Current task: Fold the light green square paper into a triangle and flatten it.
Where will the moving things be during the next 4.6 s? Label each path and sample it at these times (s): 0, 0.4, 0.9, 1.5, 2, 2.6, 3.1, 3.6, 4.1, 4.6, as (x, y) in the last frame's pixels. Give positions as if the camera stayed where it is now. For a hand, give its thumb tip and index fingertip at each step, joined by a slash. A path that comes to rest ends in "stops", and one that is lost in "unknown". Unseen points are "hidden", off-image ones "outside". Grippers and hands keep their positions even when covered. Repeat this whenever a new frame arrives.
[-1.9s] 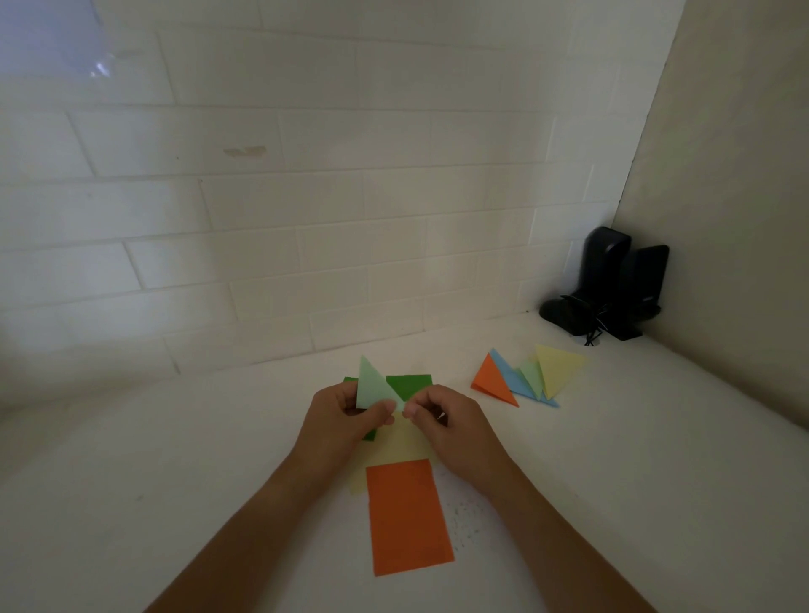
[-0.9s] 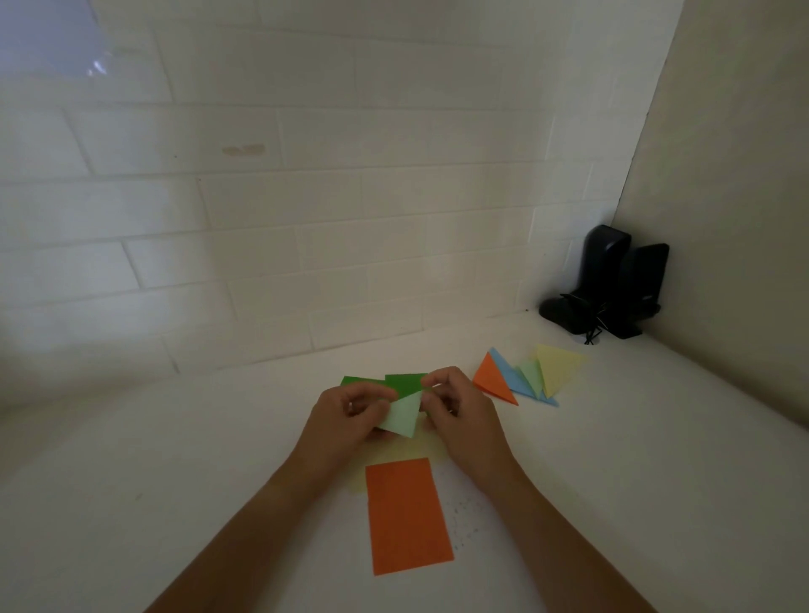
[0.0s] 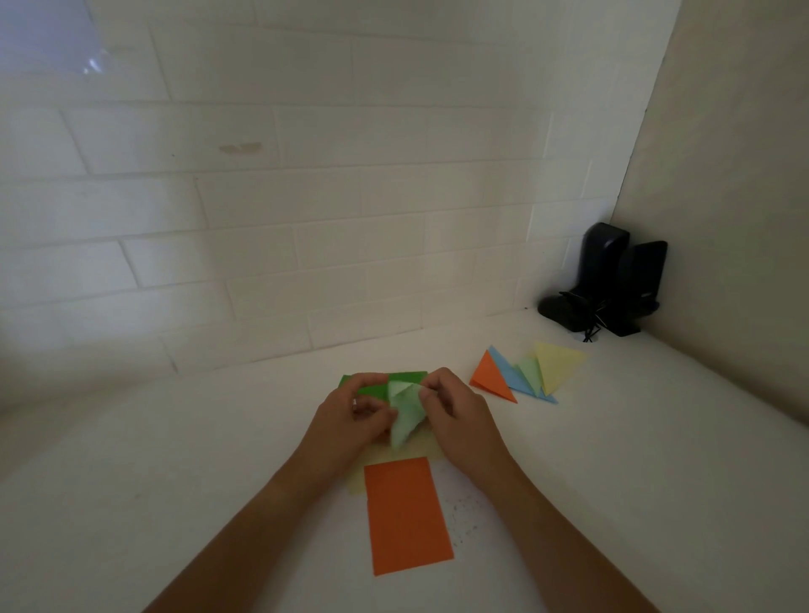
light green paper: (406, 411) (410, 416) (393, 400) (391, 400) (410, 410) (405, 395) (399, 394) (405, 401) (399, 393) (406, 396)
left hand: (393, 408)/(390, 378) (390, 412)/(396, 403) (371, 397)/(369, 394) (369, 401)/(367, 396) (386, 408)/(382, 410) (391, 410)/(385, 395) (383, 409)/(381, 391) (375, 400)/(385, 391) (377, 394)/(387, 395) (392, 402)/(385, 394)
right hand: (423, 391)/(424, 402) (424, 395)/(416, 392) (406, 405)/(419, 378) (409, 417)/(405, 397) (413, 418)/(395, 407) (405, 401)/(407, 396) (398, 407)/(406, 387) (383, 428)/(405, 360) (405, 398)/(416, 397) (413, 390)/(427, 392)

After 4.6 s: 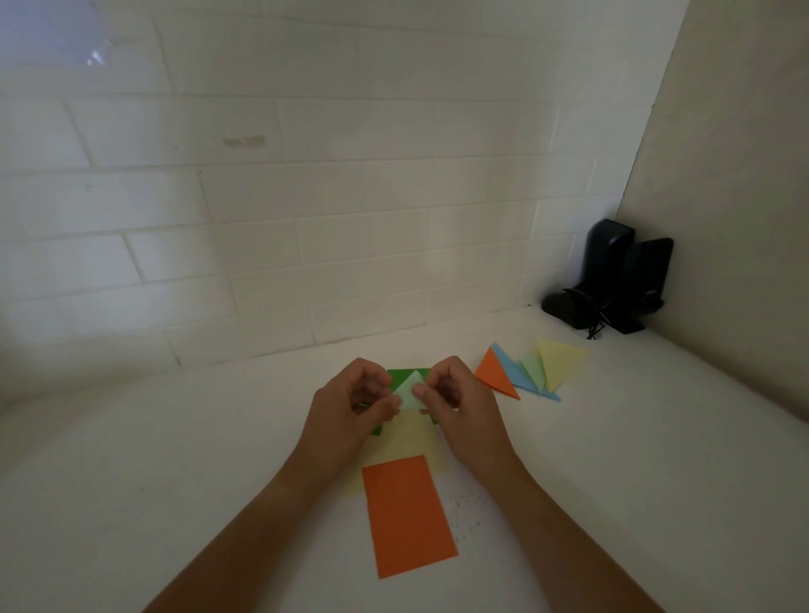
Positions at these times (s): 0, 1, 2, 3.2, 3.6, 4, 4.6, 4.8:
light green paper: (410, 392) (391, 406) (403, 402) (376, 392) (386, 404) (396, 414) (396, 405) (388, 399)
left hand: (396, 397)/(388, 389) (381, 374)/(378, 394) (402, 402)/(405, 402) (400, 397)/(404, 400) (396, 396)/(399, 398) (397, 383)/(382, 417) (395, 379)/(397, 403) (399, 393)/(403, 395)
right hand: (417, 386)/(430, 388) (409, 397)/(412, 404) (414, 395)/(415, 400) (409, 403)/(411, 410) stops

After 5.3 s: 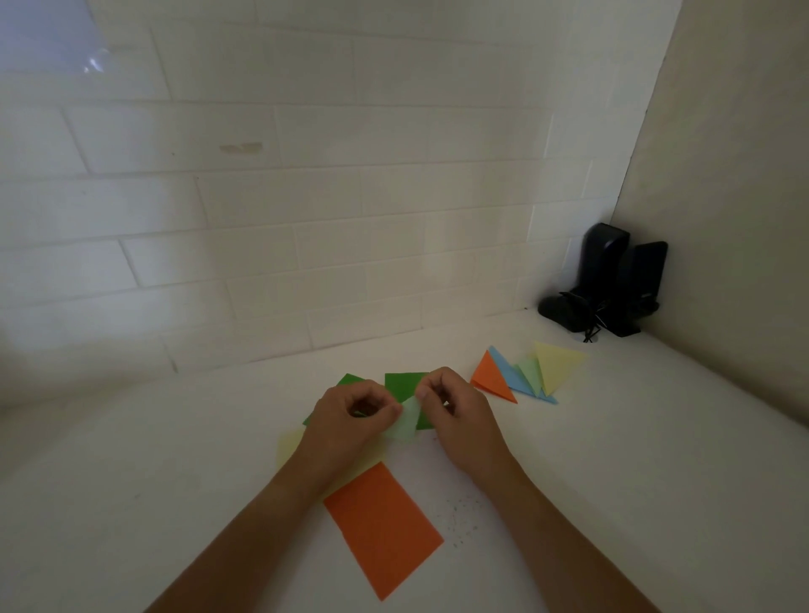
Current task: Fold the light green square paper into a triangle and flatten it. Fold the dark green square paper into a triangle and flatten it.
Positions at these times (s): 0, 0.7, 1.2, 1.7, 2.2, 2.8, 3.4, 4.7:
light green paper: (404, 420) (403, 411) (413, 428) (411, 413) (407, 398) (482, 358) (509, 371) (509, 371)
left hand: (396, 407)/(397, 414) (396, 405)/(394, 409) (391, 404)/(385, 407) (388, 395)/(389, 404) (377, 388)/(379, 401) (390, 419)/(402, 398) (399, 429)/(404, 405) (369, 423)/(379, 376)
right hand: (421, 390)/(420, 399) (414, 395)/(416, 403) (409, 400)/(411, 407) (414, 392)/(418, 403) (416, 390)/(420, 395) (466, 388)/(466, 365) (470, 388)/(468, 363) (416, 400)/(409, 381)

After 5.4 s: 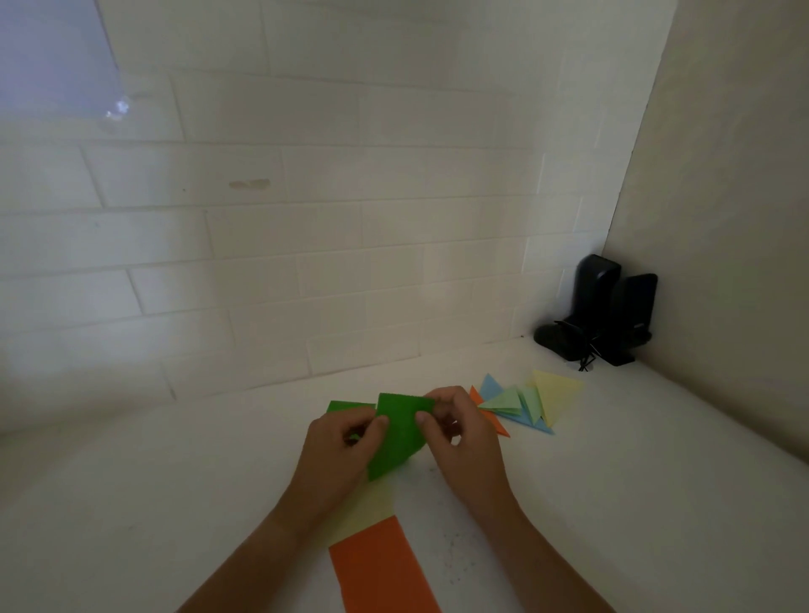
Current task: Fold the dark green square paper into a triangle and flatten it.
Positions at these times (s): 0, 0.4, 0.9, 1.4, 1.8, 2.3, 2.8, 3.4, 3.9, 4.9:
dark green paper: (398, 430) (393, 440) (384, 458) (397, 484) (382, 449) (386, 454) (393, 458) (394, 461) (398, 462) (393, 455)
left hand: (388, 413)/(387, 440) (372, 408)/(383, 423) (378, 403)/(396, 417) (406, 448)/(395, 409) (396, 430)/(393, 407) (394, 430)/(407, 409) (393, 427)/(407, 410) (389, 424)/(406, 413) (390, 425)/(406, 417) (386, 419)/(401, 411)
right hand: (419, 417)/(424, 406) (412, 423)/(411, 420) (414, 436)/(391, 423) (399, 431)/(397, 422) (410, 426)/(409, 428) (406, 424)/(409, 434) (415, 414)/(414, 435) (422, 408)/(422, 436) (420, 410)/(428, 438) (412, 417)/(418, 437)

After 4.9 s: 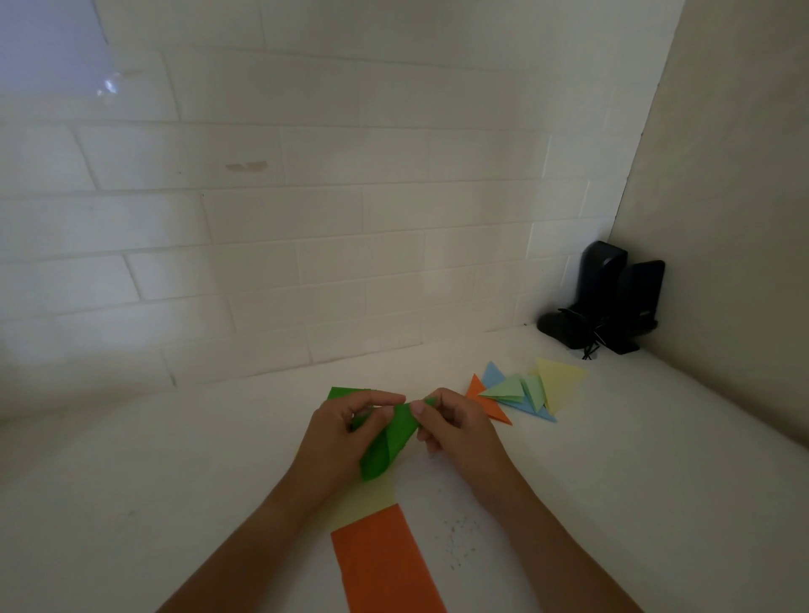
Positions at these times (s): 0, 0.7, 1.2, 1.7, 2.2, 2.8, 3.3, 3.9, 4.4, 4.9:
dark green paper: (391, 439) (409, 433) (416, 433) (406, 460) (405, 452) (407, 453) (399, 450) (394, 441) (391, 427) (406, 434)
left hand: (386, 406)/(402, 398) (387, 414)/(396, 418) (395, 418)/(405, 393) (390, 408)/(393, 414) (376, 399)/(390, 410) (386, 400)/(396, 409) (391, 403)/(381, 424) (389, 408)/(389, 421) (386, 409)/(392, 409) (380, 404)/(384, 416)
right hand: (413, 404)/(419, 424) (417, 402)/(419, 421) (423, 398)/(433, 421) (401, 421)/(405, 434) (402, 416)/(408, 431) (403, 416)/(408, 432) (405, 417)/(404, 431) (406, 414)/(411, 430) (412, 409)/(410, 424) (427, 410)/(431, 425)

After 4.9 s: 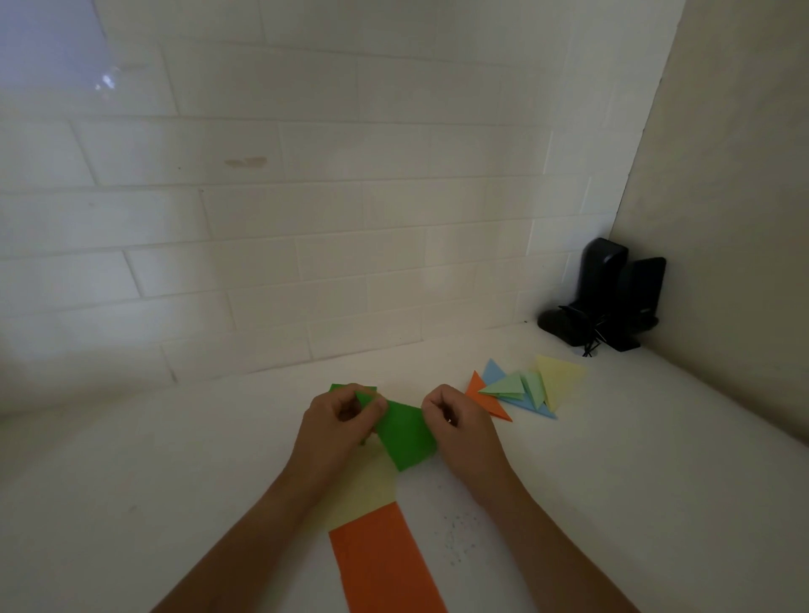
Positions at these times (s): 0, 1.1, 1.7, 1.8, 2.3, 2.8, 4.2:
dark green paper: (406, 431) (410, 418) (402, 405) (404, 405) (402, 421) (402, 422) (404, 433)
left hand: (380, 401)/(384, 412) (394, 408)/(397, 406) (371, 398)/(377, 406) (373, 401)/(381, 405) (362, 406)/(383, 405) (385, 403)/(385, 409) (393, 406)/(399, 415)
right hand: (427, 407)/(431, 422) (400, 429)/(399, 424) (417, 407)/(418, 404) (419, 406)/(419, 402) (426, 410)/(407, 405) (424, 410)/(408, 397) (413, 408)/(411, 419)

